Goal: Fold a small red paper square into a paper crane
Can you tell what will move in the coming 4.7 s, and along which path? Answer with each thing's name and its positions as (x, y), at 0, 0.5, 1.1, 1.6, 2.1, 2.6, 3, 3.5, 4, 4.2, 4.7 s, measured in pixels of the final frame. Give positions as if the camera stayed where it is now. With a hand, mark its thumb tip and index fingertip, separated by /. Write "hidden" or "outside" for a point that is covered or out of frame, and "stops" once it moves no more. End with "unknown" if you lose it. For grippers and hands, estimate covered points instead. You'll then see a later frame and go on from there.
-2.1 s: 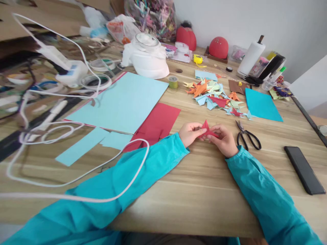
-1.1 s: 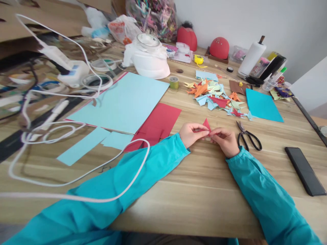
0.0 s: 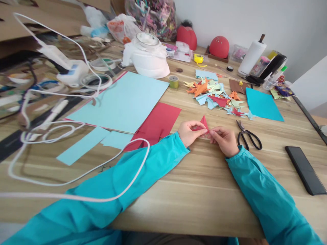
left hand: (211, 131)/(206, 129) (210, 132)/(206, 130) (208, 135)/(208, 125) (208, 134)/(208, 125) (208, 134)/(209, 125) (209, 135)/(209, 125) (208, 131)/(208, 125) (208, 134)/(209, 126) (210, 138)/(212, 128) (209, 138)/(211, 128) (209, 132)/(209, 128)

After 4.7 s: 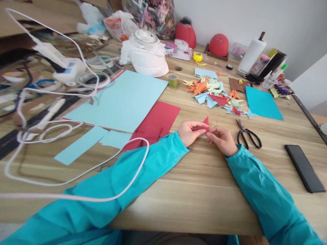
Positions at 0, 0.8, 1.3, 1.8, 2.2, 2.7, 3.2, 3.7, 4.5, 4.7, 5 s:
left hand: (208, 131)/(208, 127) (209, 130)/(208, 124) (209, 130)/(206, 122) (204, 121)/(209, 120) (208, 128)/(208, 125) (208, 129)/(207, 128) (210, 136)/(209, 124) (211, 134)/(210, 126) (209, 133)/(210, 126) (209, 135)/(212, 129) (208, 132)/(211, 131)
right hand: (206, 135)/(208, 136) (205, 134)/(207, 137) (212, 128)/(208, 136) (212, 128)/(212, 133) (212, 129)/(215, 125) (212, 129)/(216, 122) (209, 131)/(207, 127) (210, 131)/(211, 127) stops

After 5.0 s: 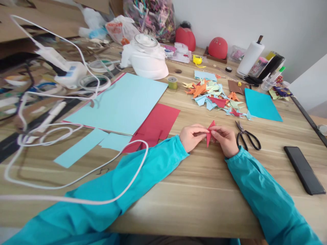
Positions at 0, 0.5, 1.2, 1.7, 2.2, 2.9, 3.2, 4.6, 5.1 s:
left hand: (208, 134)/(211, 133) (209, 136)/(211, 135) (210, 134)/(204, 132) (209, 132)/(203, 132) (210, 134)/(206, 131) (209, 133)/(206, 131) (209, 133)/(206, 131) (210, 139)/(209, 128) (211, 138)/(209, 128)
right hand: (211, 132)/(209, 129) (210, 132)/(209, 131) (207, 136)/(207, 132) (206, 138)/(214, 135) (206, 137)/(215, 127) (211, 131)/(209, 135) (205, 138)/(205, 139) (208, 134)/(208, 139) (209, 131)/(208, 136)

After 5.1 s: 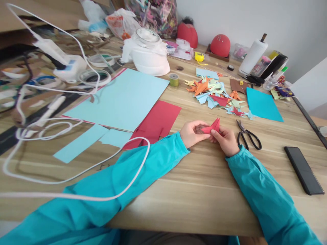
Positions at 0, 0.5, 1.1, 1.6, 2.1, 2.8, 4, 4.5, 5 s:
left hand: (213, 137)/(210, 127) (209, 127)/(210, 126) (210, 130)/(211, 126) (211, 132)/(210, 130) (212, 136)/(208, 129) (211, 132)/(211, 134) (211, 137)/(210, 138) (212, 131)/(209, 136) (212, 129)/(207, 130)

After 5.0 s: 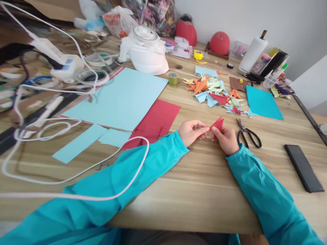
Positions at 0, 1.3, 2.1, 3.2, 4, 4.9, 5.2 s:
small red folded paper crane: (218, 125) (217, 125) (216, 126) (216, 125) (215, 126) (211, 123) (211, 123)
left hand: (212, 128)/(207, 129) (207, 123)/(205, 127) (211, 133)/(210, 135) (210, 127)/(209, 135) (213, 135)/(211, 139) (210, 128)/(209, 125) (208, 126)/(209, 117)
right hand: (212, 127)/(212, 135) (212, 126)/(212, 134) (211, 128)/(211, 135) (212, 127)/(212, 134) (211, 129)/(210, 136) (212, 129)/(211, 130) (213, 128)/(212, 124)

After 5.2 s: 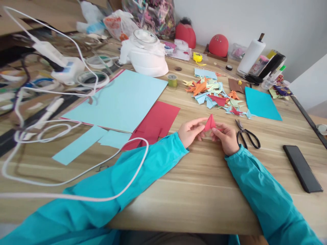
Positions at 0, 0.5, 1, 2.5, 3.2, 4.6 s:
small red folded paper crane: (210, 124) (210, 125) (210, 125) (211, 128) (207, 130) (206, 131)
left hand: (207, 127)/(208, 118) (210, 133)/(210, 121) (210, 131)/(209, 120) (210, 129)/(208, 130) (207, 125)/(205, 121) (207, 130)/(206, 133)
right hand: (212, 129)/(211, 125) (212, 129)/(212, 122) (210, 132)/(211, 121) (211, 130)/(212, 134) (209, 133)/(210, 137) (214, 127)/(211, 134)

